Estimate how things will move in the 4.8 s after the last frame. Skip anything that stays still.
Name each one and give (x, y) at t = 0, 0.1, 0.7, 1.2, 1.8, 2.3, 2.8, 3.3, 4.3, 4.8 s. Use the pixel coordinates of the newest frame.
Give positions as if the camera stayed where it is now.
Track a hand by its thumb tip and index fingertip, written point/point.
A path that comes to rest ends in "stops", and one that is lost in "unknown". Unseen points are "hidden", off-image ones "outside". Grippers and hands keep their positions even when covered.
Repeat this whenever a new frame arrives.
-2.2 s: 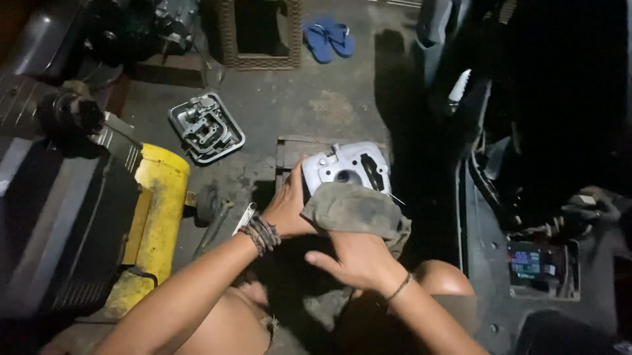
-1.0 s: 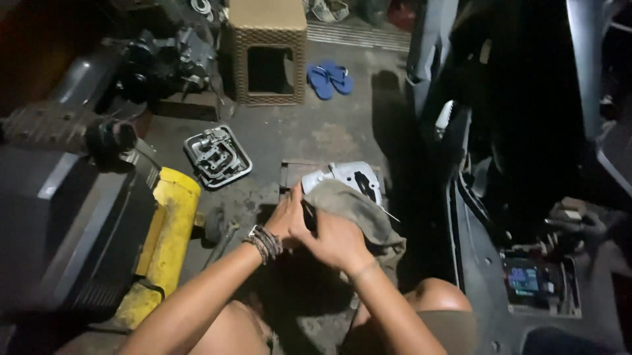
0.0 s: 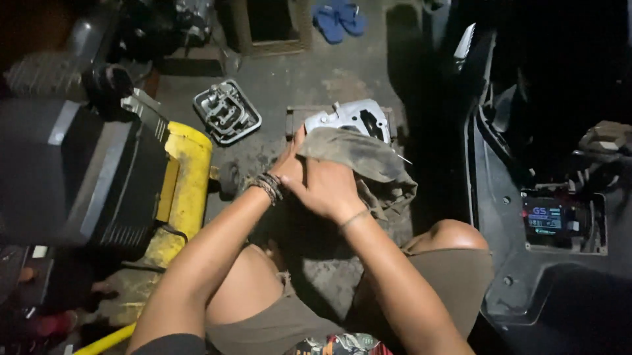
dirty grey-green rag: (359, 160) (361, 158) (341, 155) (335, 155) (334, 146) (336, 166) (339, 157) (341, 155) stops
silver engine cylinder head: (348, 125) (354, 132) (337, 131) (337, 133) (336, 126) (329, 140) (329, 131) (336, 133) stops
left hand: (322, 158)/(306, 120) (322, 156)/(305, 118) (293, 156)/(269, 125) (272, 186)/(249, 156) (280, 183)/(259, 153) (314, 156)/(289, 125) (307, 140)/(275, 113) (298, 187)/(299, 127) (311, 179)/(297, 126) (307, 182)/(297, 127)
right hand: (278, 173)/(306, 157) (290, 157)/(310, 160) (270, 168)/(300, 171) (264, 170)/(292, 168) (263, 150)/(290, 154) (260, 184)/(289, 177) (269, 168)/(297, 164) (284, 170)/(309, 165) (288, 176)/(312, 169) (286, 177)/(307, 168)

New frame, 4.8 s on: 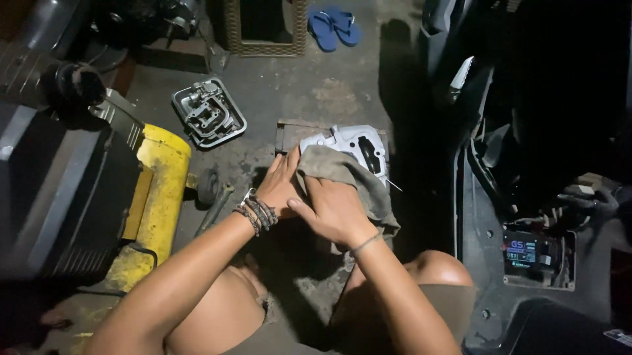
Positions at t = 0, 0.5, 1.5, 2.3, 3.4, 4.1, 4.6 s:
dirty grey-green rag: (351, 177) (350, 200) (364, 198) (359, 205) (370, 200) (370, 195) (367, 187)
silver engine cylinder head: (344, 153) (340, 163) (339, 164) (339, 166) (340, 163) stops
left hand: (307, 200)/(300, 141) (323, 209)/(300, 146) (336, 203)/(301, 145) (336, 205)/(303, 143) (336, 200)/(302, 141) (334, 198)/(301, 143) (329, 199)/(295, 143)
right hand: (291, 203)/(311, 191) (290, 235)/(315, 217) (323, 237)/(341, 219) (329, 253)/(339, 226) (348, 237)/(356, 208) (337, 229)/(350, 215) (332, 219)/(346, 197)

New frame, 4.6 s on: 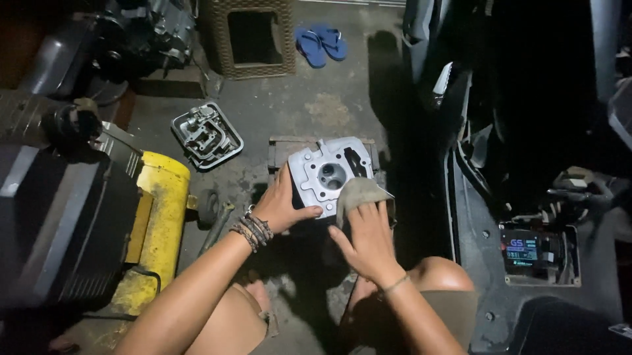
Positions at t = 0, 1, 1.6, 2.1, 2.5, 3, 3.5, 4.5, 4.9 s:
dirty grey-green rag: (363, 197) (358, 203) (359, 208) (357, 211) (359, 216) (361, 215) (357, 212) (350, 212) (342, 207)
left hand: (326, 211)/(291, 158) (325, 206)/(298, 152) (314, 206)/(301, 153) (320, 206)/(292, 145) (319, 213)/(295, 145) (320, 210)/(301, 145) (320, 208)/(303, 145) (315, 224)/(296, 144) (319, 222)/(301, 143)
right hand: (330, 230)/(344, 208) (321, 236)/(342, 220) (325, 243)/(342, 217) (322, 251)/(338, 224) (332, 249)/(347, 225) (331, 252)/(343, 236) (334, 245)/(348, 227) (322, 252)/(333, 227) (313, 255)/(326, 226)

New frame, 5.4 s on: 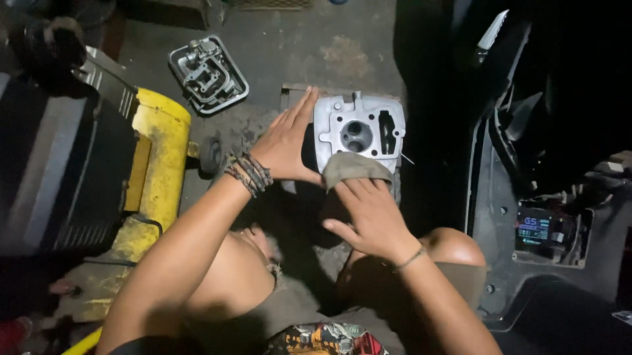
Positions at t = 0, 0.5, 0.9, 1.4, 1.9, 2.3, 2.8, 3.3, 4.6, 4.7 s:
dirty grey-green rag: (355, 172) (348, 158) (351, 147) (347, 154) (349, 169) (345, 162) (344, 170) (341, 172) (333, 158) (334, 172)
silver engine cylinder head: (357, 135) (354, 130) (359, 126) (359, 128) (358, 131) (355, 135) (351, 134) (350, 136) (348, 133) (343, 132)
left hand: (326, 180)/(317, 87) (328, 180)/(320, 90) (321, 170)/(314, 92) (313, 165)/(313, 92) (318, 172)/(313, 91) (308, 174)/(309, 99) (307, 119)/(311, 103) (307, 120)/(313, 104) (302, 109)/(308, 100) (299, 119)/(306, 103)
right hand: (324, 226)/(337, 189) (309, 208)/(326, 172) (306, 189)/(328, 158) (304, 200)/(320, 167) (318, 214)/(332, 181) (315, 208)/(326, 174) (306, 213)/(322, 179) (306, 215)/(321, 182) (296, 203)/(313, 166) (304, 219)/(316, 180)

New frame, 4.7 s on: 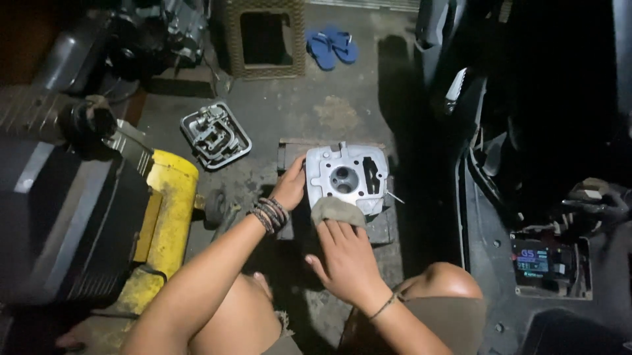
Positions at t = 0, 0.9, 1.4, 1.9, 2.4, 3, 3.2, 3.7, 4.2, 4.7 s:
dirty grey-green rag: (337, 213) (338, 213) (336, 205) (333, 196) (337, 189) (335, 194) (337, 198) (338, 194) (352, 231) (427, 242)
left hand: (307, 169)/(312, 155) (308, 158)/(313, 148) (309, 156)/(315, 145) (310, 158)/(317, 146) (309, 162)/(316, 149) (308, 159)/(314, 148) (305, 159)/(313, 149) (305, 159)/(315, 148) (308, 162)/(315, 147) (306, 157)/(313, 147)
right hand: (310, 256)/(320, 220) (311, 256)/(322, 224) (307, 246)/(317, 214) (306, 237)/(315, 203) (311, 225)/(318, 198) (308, 235)/(316, 204) (307, 243)/(318, 210) (309, 236)/(318, 206) (350, 271)/(353, 236) (428, 244)/(455, 234)

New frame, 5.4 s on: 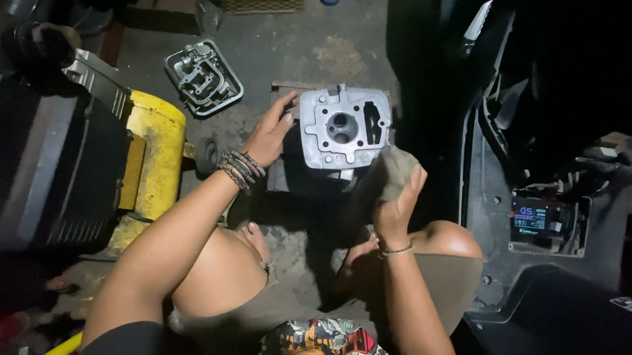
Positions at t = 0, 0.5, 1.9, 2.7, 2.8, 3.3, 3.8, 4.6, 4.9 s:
dirty grey-green rag: (387, 176) (372, 160) (379, 165) (391, 187) (379, 179) (392, 179) (402, 123) (379, 122) (389, 122)
left hand: (288, 114)/(296, 92) (294, 118)/(294, 99) (294, 123)/(289, 106) (288, 118)/(286, 104) (288, 119)/(289, 104) (314, 119)/(299, 96) (327, 170)/(303, 84) (324, 177)/(305, 85) (324, 176)/(308, 86)
right hand: (393, 171)/(378, 163) (362, 170)/(364, 163) (366, 177)/(372, 161) (386, 197)/(387, 181) (379, 198)/(380, 180) (398, 160)/(397, 156) (376, 147)/(384, 131) (354, 152)/(363, 139) (362, 158)/(373, 143)

